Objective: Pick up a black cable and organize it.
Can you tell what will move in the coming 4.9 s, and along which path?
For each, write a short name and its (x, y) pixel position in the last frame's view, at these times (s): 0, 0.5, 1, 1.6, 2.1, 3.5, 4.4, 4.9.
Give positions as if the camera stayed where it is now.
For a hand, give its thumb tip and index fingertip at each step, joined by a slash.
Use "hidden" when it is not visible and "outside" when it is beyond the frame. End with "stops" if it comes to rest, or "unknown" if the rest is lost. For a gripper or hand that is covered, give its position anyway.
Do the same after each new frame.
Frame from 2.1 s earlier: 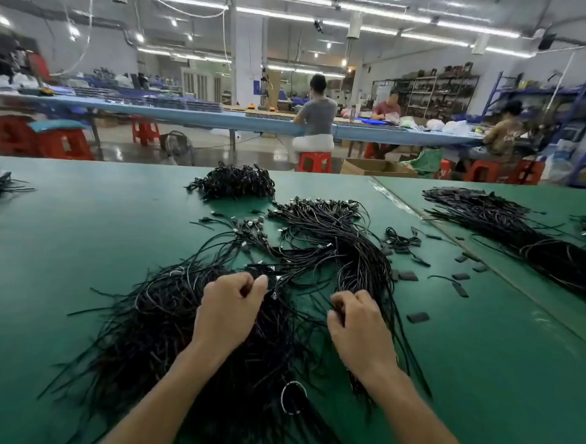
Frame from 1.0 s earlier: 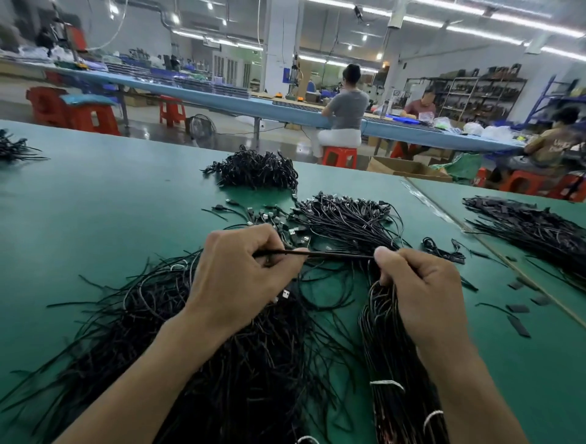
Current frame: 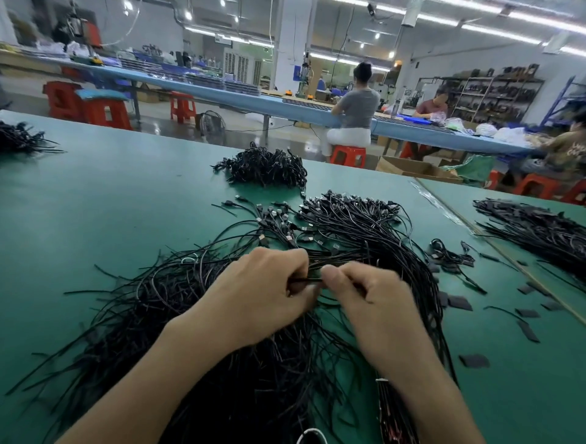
black USB cable: (307, 281) (299, 240) (312, 261) (276, 279) (299, 303) (273, 283) (297, 314) (277, 274)
left hand: (322, 280)/(293, 288) (281, 230)/(258, 258) (312, 266)/(269, 290) (274, 223)/(299, 242) (332, 260)/(301, 328) (282, 238)/(309, 241) (321, 265)/(287, 311) (286, 245)/(295, 287)
right hand: (323, 269)/(315, 289) (392, 256)/(388, 274) (355, 254)/(341, 264) (290, 304)/(285, 321) (329, 276)/(325, 285) (279, 319)/(273, 336) (305, 288)/(318, 294) (322, 276)/(326, 305)

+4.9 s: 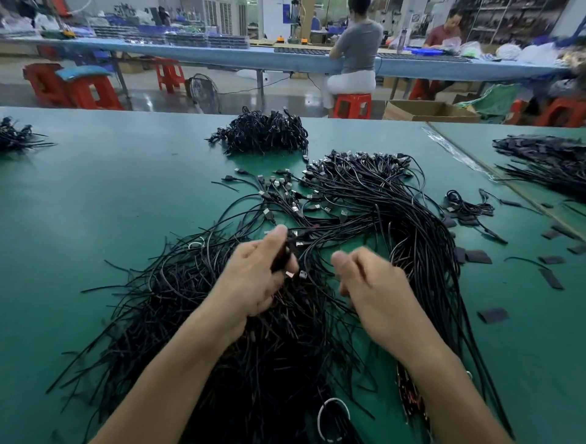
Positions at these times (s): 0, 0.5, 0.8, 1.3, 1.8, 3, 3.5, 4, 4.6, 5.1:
black USB cable: (281, 258) (264, 242) (270, 249) (268, 254) (305, 278) (280, 254) (302, 265) (309, 276) (292, 266) (307, 302)
thin black tie: hidden hidden (355, 289) (331, 297) (324, 273) (284, 275) (308, 266) (294, 263) (285, 267) (310, 289)
left hand: (287, 227)/(301, 270) (263, 208)/(281, 255) (265, 213)/(290, 267) (281, 226)/(278, 264) (318, 245)/(328, 251) (266, 212)/(281, 256) (301, 223)/(320, 223) (305, 230)/(339, 237) (288, 226)/(286, 279) unknown
right hand: (329, 255)/(336, 282) (319, 309)/(332, 319) (352, 286)/(364, 306) (327, 297)/(331, 308) (316, 275)/(308, 272) (287, 281)/(281, 279) (305, 262)/(299, 265) (315, 266)/(298, 253) (288, 294)/(288, 296) (311, 293)/(308, 290)

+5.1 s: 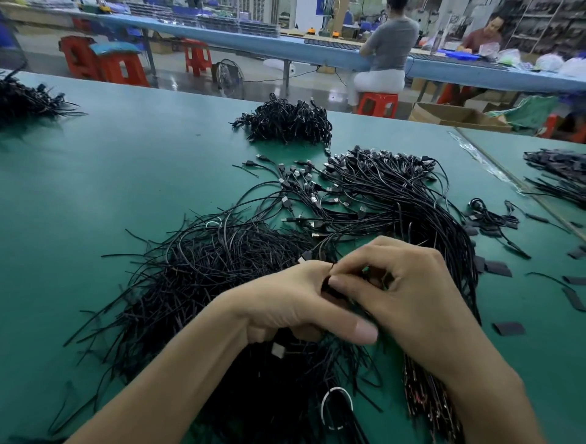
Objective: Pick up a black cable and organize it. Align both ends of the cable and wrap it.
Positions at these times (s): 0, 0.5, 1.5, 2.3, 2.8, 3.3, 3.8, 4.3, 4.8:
black USB cable: (325, 287) (310, 295) (324, 248) (337, 246) (343, 256) (342, 243) (251, 198) (259, 197) (259, 197)
black USB cable: hidden hidden hidden hidden hidden hidden hidden (323, 223) (265, 172)
thin black tie: (330, 275) (338, 264) (327, 262) (338, 254) (351, 260) (343, 248) hidden hidden hidden
right hand: (330, 279)/(328, 275) (338, 260)/(333, 273) (328, 259)/(328, 262) (339, 246)/(334, 254) (351, 245)/(346, 251) (341, 244)/(332, 256) (382, 236)/(403, 207) (326, 192)/(320, 234) (429, 177)/(422, 225)

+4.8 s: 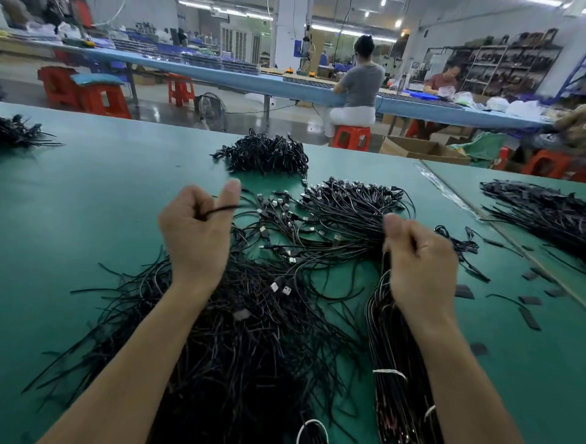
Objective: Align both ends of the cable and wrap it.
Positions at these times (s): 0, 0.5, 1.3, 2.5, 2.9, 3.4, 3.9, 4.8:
black USB cable: (240, 209) (276, 271) (269, 299) (276, 269) (290, 309) (303, 294) (206, 206) (273, 306)
left hand: (238, 184)/(219, 220) (290, 260)/(257, 276) (275, 218)/(312, 235) (281, 230)/(294, 210) (305, 268)/(291, 316) (310, 264)/(276, 303) (202, 201)/(177, 228) (307, 251)/(319, 295)
right hand: (387, 213)/(384, 256) (297, 311)/(306, 248) (274, 303)/(273, 321) (297, 290)/(310, 317) (289, 297)/(298, 311) (336, 277)/(325, 317) (356, 274)/(349, 349) (312, 258)/(300, 275)

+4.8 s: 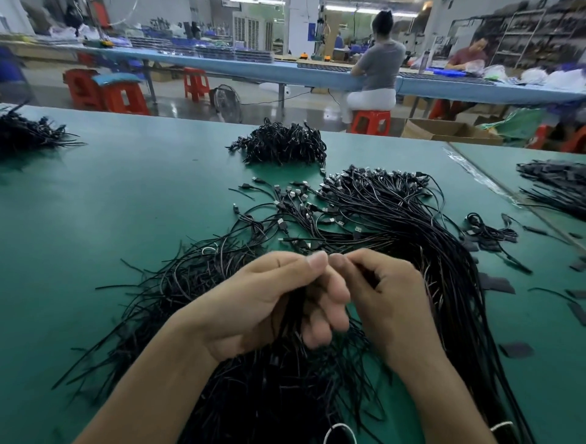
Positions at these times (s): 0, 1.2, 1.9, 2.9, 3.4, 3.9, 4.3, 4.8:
black USB cable: (295, 307) (293, 317) (312, 296) (308, 277) (307, 270) (301, 264) (303, 274) (307, 310)
thin black tie: hidden hidden hidden (336, 261) (291, 267) (287, 268) (287, 272) (309, 299)
left hand: (330, 247)/(347, 296) (336, 261)/(299, 315) (320, 253)/(332, 298) (310, 244)/(312, 273) (290, 223)/(340, 237) (287, 227)/(328, 265) (305, 244)/(297, 290) (338, 254)/(311, 322)
right hand: (337, 254)/(323, 271) (326, 290)/(335, 292) (325, 273)/(329, 281) (337, 263)/(339, 264) (312, 275)/(308, 259) (309, 276)/(297, 282) (302, 304)/(297, 303) (315, 301)/(315, 309)

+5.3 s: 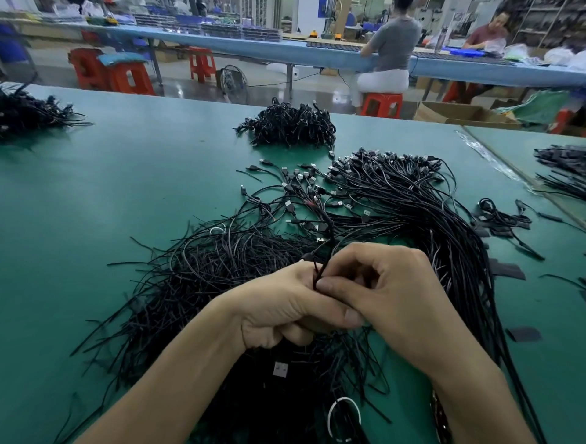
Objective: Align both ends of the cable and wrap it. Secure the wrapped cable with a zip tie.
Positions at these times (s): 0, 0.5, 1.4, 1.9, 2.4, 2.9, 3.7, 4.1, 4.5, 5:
black USB cable: (318, 284) (312, 290) (322, 292) (352, 229) (332, 241) (350, 236) (346, 269) (343, 247) (337, 254) (261, 211)
thin black tie: (316, 273) (316, 284) (325, 288) (350, 240) (334, 251) (352, 252) (353, 253) (345, 259) (340, 256) hidden
left hand: (360, 322)/(352, 304) (347, 336)/(346, 314) (351, 326)/(348, 313) (352, 249)/(348, 229) (311, 221)/(335, 214) (361, 266)/(332, 253) (356, 256)/(325, 236) (348, 264)/(353, 256) (332, 236)/(327, 243) (257, 188)/(262, 181)
right hand: (317, 285)/(323, 284) (317, 283)/(322, 296) (323, 287)/(315, 279) (354, 237)/(378, 241) (331, 259)/(353, 257) (360, 238)/(389, 246) (348, 249)/(375, 253) (346, 249)/(374, 256) (339, 255)/(356, 243) (393, 271)/(402, 251)

